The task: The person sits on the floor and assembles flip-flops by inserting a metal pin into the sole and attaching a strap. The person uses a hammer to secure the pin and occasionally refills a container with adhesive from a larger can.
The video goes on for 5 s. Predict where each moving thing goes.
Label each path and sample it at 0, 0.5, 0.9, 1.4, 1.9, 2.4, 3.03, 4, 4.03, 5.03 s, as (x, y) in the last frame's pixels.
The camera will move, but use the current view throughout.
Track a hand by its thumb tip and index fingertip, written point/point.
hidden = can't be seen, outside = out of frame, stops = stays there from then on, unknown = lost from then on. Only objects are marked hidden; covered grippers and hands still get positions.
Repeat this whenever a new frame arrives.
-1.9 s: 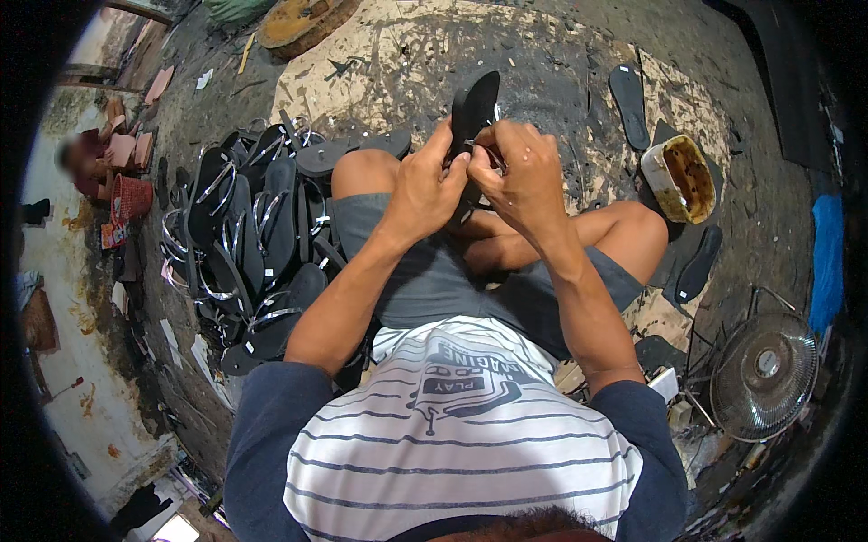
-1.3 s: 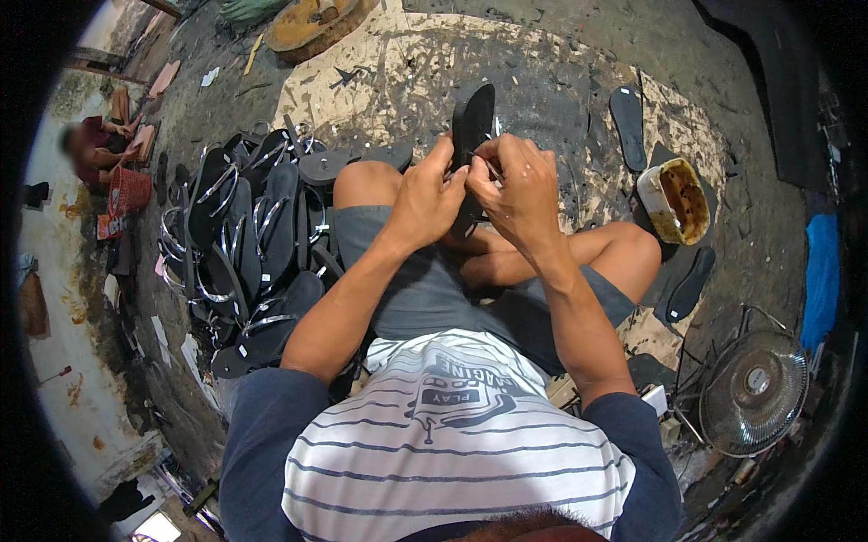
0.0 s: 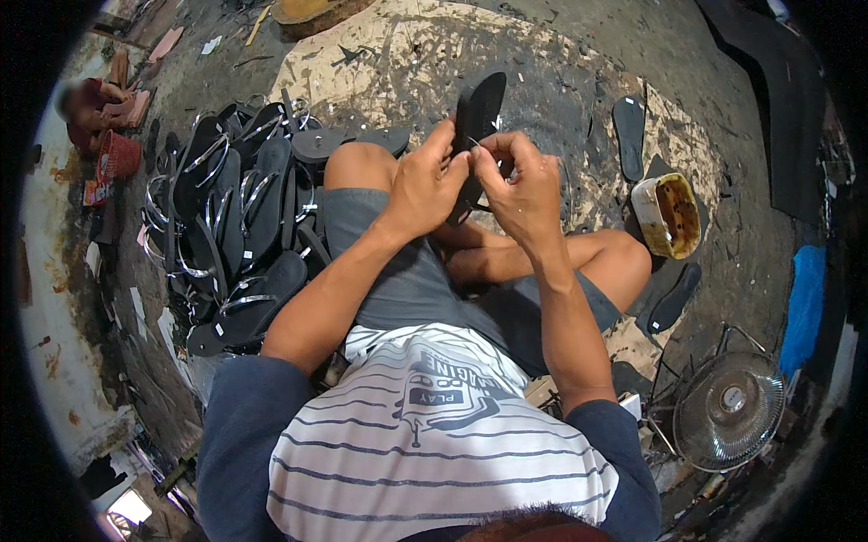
black flip-flop with clear strap: (476, 135) (445, 109) (444, 130) (144, 176) (147, 199) stops
black flip-flop sole: (629, 137) (629, 137) (629, 137) (633, 133) (621, 140) (597, 124) (425, 155) (381, 258) stops
clear plastic strap: (500, 160) (500, 160) (500, 160) (500, 160) (500, 160) (500, 160) (500, 160) (459, 165) (462, 170) (468, 153)
left hand: (465, 156)/(466, 134) (412, 110)/(419, 92) (383, 150)/(395, 129) (142, 210)/(137, 199) (299, 191)/(290, 167) (402, 163)/(385, 138) (369, 106)/(367, 101) (445, 124)/(445, 107) (450, 127)/(452, 109) (467, 162)/(474, 133)
right hand: (480, 154)/(490, 152) (485, 187)/(480, 165) (519, 201)/(511, 191) (608, 131)/(623, 118) (612, 156)/(627, 154) (593, 127)/(603, 125) (452, 210)/(450, 167) (483, 215)/(486, 197) (484, 217)/(488, 197) (482, 183)/(484, 157)

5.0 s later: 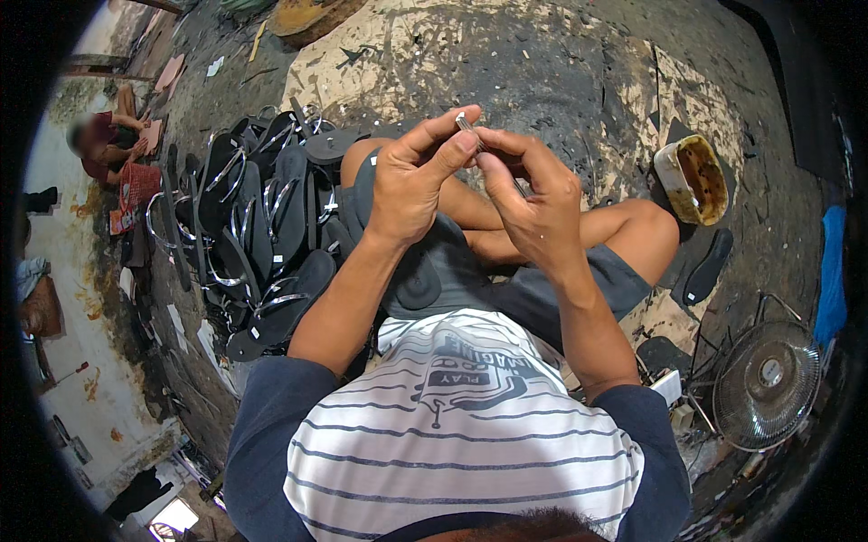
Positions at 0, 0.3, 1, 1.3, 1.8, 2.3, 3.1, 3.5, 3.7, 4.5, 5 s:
black flip-flop sole: (403, 251) (397, 233) (446, 162) (440, 152) (462, 124) (479, 127) (521, 119) (515, 118) (485, 152) (472, 142) (476, 126)
clear plastic strap: (472, 135) (587, 462) (478, 153) (474, 161) (485, 125) (520, 112) (568, 96) (488, 179) (487, 218) (486, 205) (482, 191)
left hand: (469, 144)/(474, 115) (380, 193)/(361, 148) (449, 153)/(447, 129) (448, 159)/(443, 134) (462, 144)/(454, 91) (488, 142)/(484, 86) (500, 140)/(504, 103) (455, 149)/(445, 123) (414, 83)/(439, 80) (487, 138)/(484, 120) (491, 146)/(482, 112)
right hand: (488, 163)/(486, 137) (590, 385)/(611, 358) (482, 164)/(492, 150) (474, 168)/(486, 155) (487, 135)/(498, 128) (500, 131)/(509, 125) (531, 131)/(518, 139) (538, 132)/(523, 143) (518, 157)/(503, 153) (511, 130)/(524, 123) (504, 125)/(512, 114)

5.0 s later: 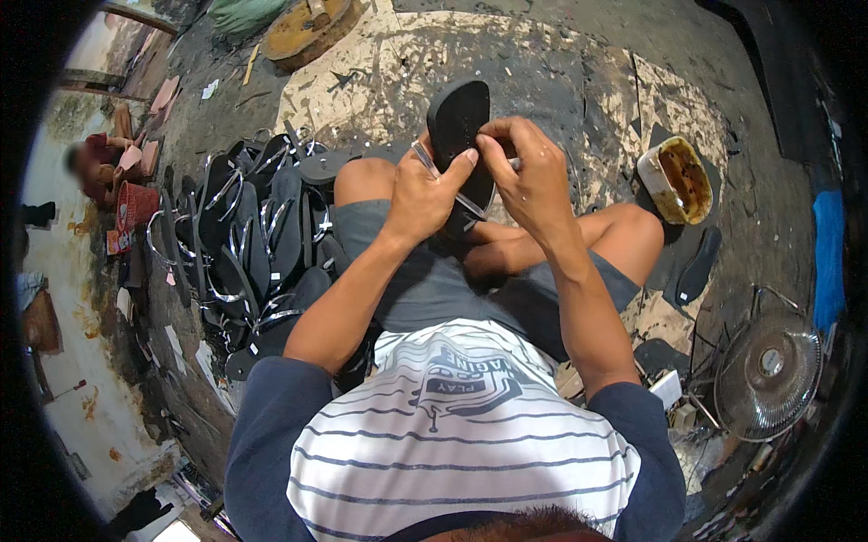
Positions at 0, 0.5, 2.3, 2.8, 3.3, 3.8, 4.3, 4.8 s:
black flip-flop sole: (460, 142) (472, 156) (170, 253) (191, 236) stops
clear plastic strap: (468, 203) (482, 224) (163, 244) (178, 245) (178, 245) (178, 245) hidden hidden
glue-stained plastic tub: (675, 180) (675, 180) (645, 161) (626, 103) (578, 115) (597, 96) (599, 57) (561, 13)
left hand: (474, 160)/(466, 129) (466, 155)/(476, 128) (165, 301)/(152, 290) (402, 190)/(390, 161) (408, 184)/(397, 165) (381, 207)/(368, 183) (366, 245)/(376, 244) (348, 83)/(357, 92)
right hand: (485, 140)/(493, 129) (476, 155)/(489, 149) (665, 187)/(666, 187) (659, 140)/(656, 147) (619, 132)/(619, 138) (647, 125)/(636, 136) (643, 68)/(643, 85) (610, 22)/(606, 30)

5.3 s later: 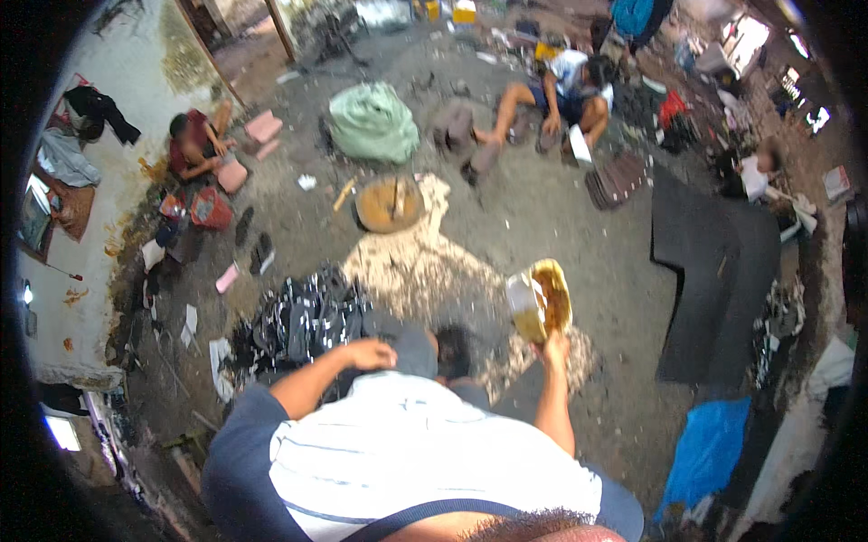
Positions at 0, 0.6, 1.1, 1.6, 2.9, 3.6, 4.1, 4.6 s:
glue-stained plastic tub: (540, 302) (532, 237) (445, 113) (428, 28) outside outside (452, 13) (455, 26)
left hand: (393, 364)/(394, 363) (400, 278)/(401, 275) (404, 95)/(404, 105) (398, 29)/(402, 38) outside outside (441, 10)/(441, 16) (443, 25)/(446, 28)
right hand: (554, 331)/(546, 335) (547, 272)/(546, 274) (481, 128)/(478, 131) (456, 38)/(455, 43) outside outside (462, 15)/(463, 20) (467, 30)/(467, 31)

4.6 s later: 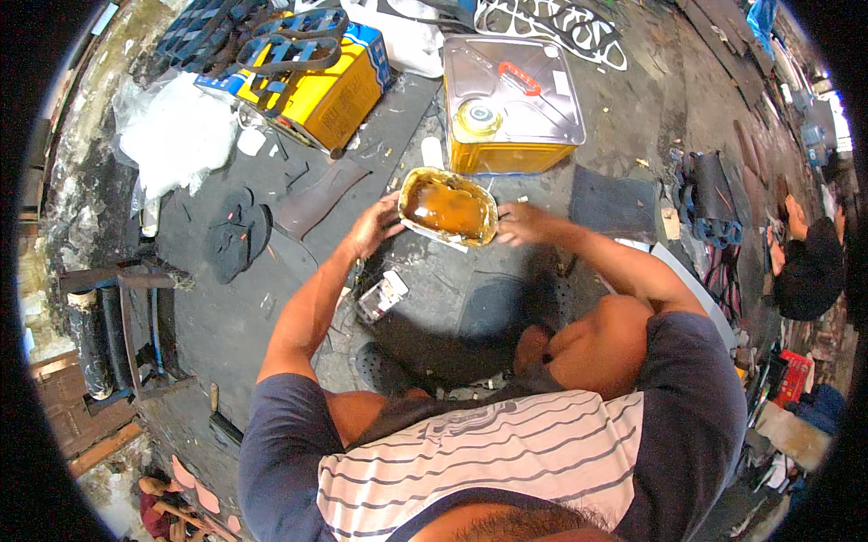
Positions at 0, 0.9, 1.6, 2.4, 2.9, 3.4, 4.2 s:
large yellow adhesive can with red handle: (511, 103) (511, 103) (500, 100) (532, 114) (525, 133) stops
small round can cap: (479, 115) (592, 171) stops
left hand: (391, 202)/(405, 191) (424, 85)/(422, 83) (444, 75)/(430, 59) (445, 63)/(434, 55) (434, 105)/(412, 77) (413, 112)/(400, 89) (395, 130)/(377, 91)
right hand: (500, 229)/(496, 221) (595, 171)/(600, 169) (542, 126)/(530, 132) (599, 79)/(580, 82) (619, 51)/(597, 54) (637, 37)/(617, 40) (641, 36)/(637, 33)

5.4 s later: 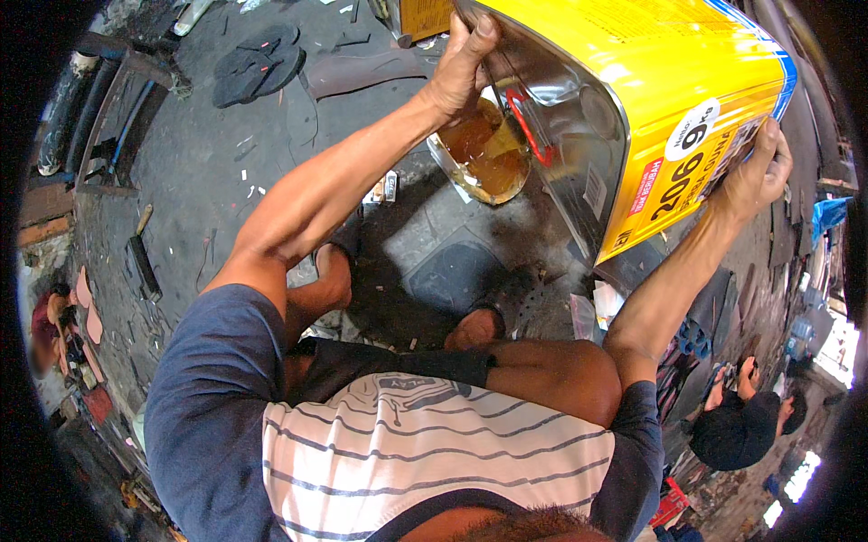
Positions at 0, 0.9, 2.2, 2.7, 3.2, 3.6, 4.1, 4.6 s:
large yellow adhesive can with red handle: (637, 111) (632, 105) (586, 97) (575, 103) (578, 87) (576, 77) (584, 75) (585, 76)
small round can cap: (621, 207) (621, 207) (621, 207) (621, 207) (621, 210) (659, 127) (537, 147) (514, 172)
left hand: (481, 20)/(517, 6) (494, 8)/(509, 4) (593, 49)/(553, 7) (587, 35)/(556, 9) (560, 22)/(526, 7) (562, 20)/(530, 2) stops
right hand: (770, 124)/(763, 119) (756, 108)/(750, 106) (640, 121)/(628, 124) (650, 134)/(644, 137) (617, 217)/(622, 219) (648, 138)/(653, 131) (545, 170)/(542, 165) (513, 200)/(514, 190)

